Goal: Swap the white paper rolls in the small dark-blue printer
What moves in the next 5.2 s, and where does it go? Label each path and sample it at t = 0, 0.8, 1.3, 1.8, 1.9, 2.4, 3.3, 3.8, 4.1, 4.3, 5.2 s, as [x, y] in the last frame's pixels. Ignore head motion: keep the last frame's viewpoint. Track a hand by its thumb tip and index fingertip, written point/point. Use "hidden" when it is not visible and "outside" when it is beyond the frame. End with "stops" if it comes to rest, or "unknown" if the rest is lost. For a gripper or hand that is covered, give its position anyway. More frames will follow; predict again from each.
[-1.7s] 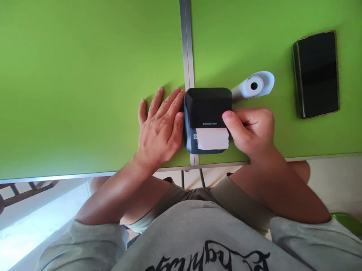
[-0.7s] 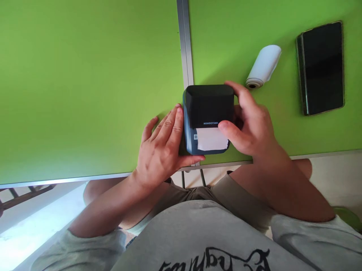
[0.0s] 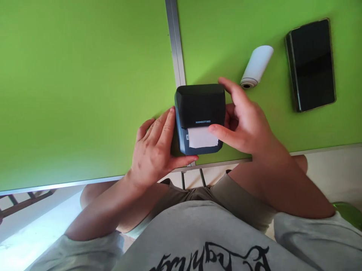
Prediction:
small dark-blue printer with black lid: [200, 120] [200, 114] stops
thin white paper roll with wide black core: [203, 137] [199, 114] [201, 114] [304, 74] [341, 60] [296, 65] [303, 62] stops
thick white paper roll with narrow core: [257, 66] [257, 66] [257, 66] [257, 66] [257, 66] [257, 66] [257, 66] [236, 87] [236, 86] [237, 84] [240, 86]
right hand: [205, 130]/[213, 83] [205, 106]/[207, 110] [203, 112]/[195, 107] unknown

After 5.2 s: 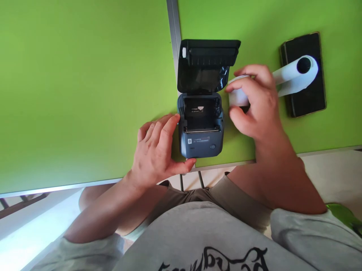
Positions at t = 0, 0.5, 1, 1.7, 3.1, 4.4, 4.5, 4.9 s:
thick white paper roll with narrow core: [238, 93] [239, 93] [239, 95] [246, 97] [244, 89] [247, 91] [247, 91] [252, 82]
right hand: [230, 107]/[224, 95] [237, 104]/[234, 76] [228, 102]/[227, 88] [218, 110]/[239, 83] [233, 99]/[238, 82] [239, 105]/[240, 83] [234, 102]/[239, 85] [240, 97]/[261, 61]

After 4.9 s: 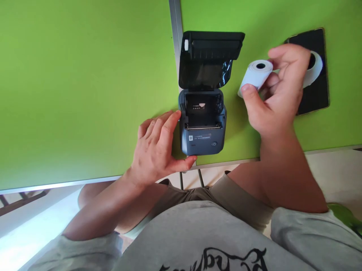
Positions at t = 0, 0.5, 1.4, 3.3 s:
small dark-blue printer with black lid: [203, 112] [202, 112] [202, 113] [203, 121]
thick white paper roll with narrow core: [255, 78] [251, 75] [200, 108] [207, 135]
left hand: [200, 160]/[182, 113] [200, 160]/[182, 113] [199, 160]/[183, 113] [195, 158]/[202, 138]
right hand: [242, 94]/[264, 56] [239, 92]/[262, 65] [205, 109]/[206, 118] [248, 103]/[233, 65]

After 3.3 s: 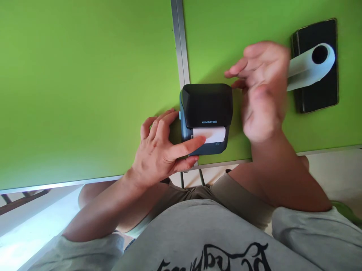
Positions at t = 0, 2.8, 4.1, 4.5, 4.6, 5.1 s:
left hand: [197, 158]/[204, 137] [201, 162]/[176, 104] [201, 159]/[182, 106] [203, 159]/[182, 109] stops
right hand: [256, 100]/[240, 58] [218, 107]/[214, 105] unknown

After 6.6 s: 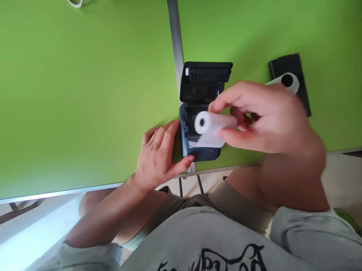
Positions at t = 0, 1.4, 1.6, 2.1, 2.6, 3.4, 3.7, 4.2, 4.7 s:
thick white paper roll with narrow core: [214, 125] [238, 82] [237, 85] [233, 97] [234, 96] [236, 99] [234, 97] [237, 91] [237, 92]
right hand: [216, 129]/[212, 118] [225, 92]/[229, 69] [226, 92]/[224, 79] [224, 103]/[220, 93] [220, 101]/[222, 93] [228, 110]/[230, 98] [228, 107]/[229, 95] [232, 101]/[247, 73] [252, 95]/[265, 76]

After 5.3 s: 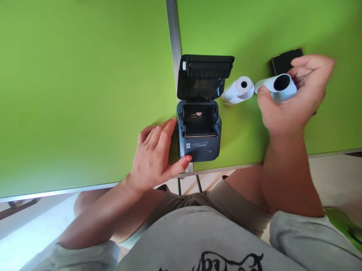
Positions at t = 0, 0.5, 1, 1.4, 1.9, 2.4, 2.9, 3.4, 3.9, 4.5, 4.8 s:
small dark-blue printer with black lid: [199, 121] [199, 122] [198, 121] [197, 123] [197, 123] [196, 123] [198, 123] [199, 122] [200, 123] [200, 129] [200, 129]
thin white paper roll with wide black core: [276, 86] [268, 85] [209, 125] [198, 116] [195, 117] [195, 121] [196, 129] [200, 132] [201, 132] [204, 146] [203, 147]
left hand: [191, 159]/[180, 120] [191, 159]/[179, 121] [192, 160]/[178, 122] [191, 160]/[178, 123] [192, 161]/[179, 123] [191, 160]/[180, 119] [188, 159]/[196, 135] [187, 161]/[197, 146] [188, 162]/[198, 147] [187, 162]/[198, 147] [189, 161]/[189, 126]
right hand: [260, 97]/[286, 68] [254, 93]/[267, 64] [203, 132]/[209, 129] [201, 121]/[199, 119] [201, 119]/[198, 126] [202, 124]/[202, 132] [209, 129]/[208, 135] [226, 111]/[228, 101] unknown

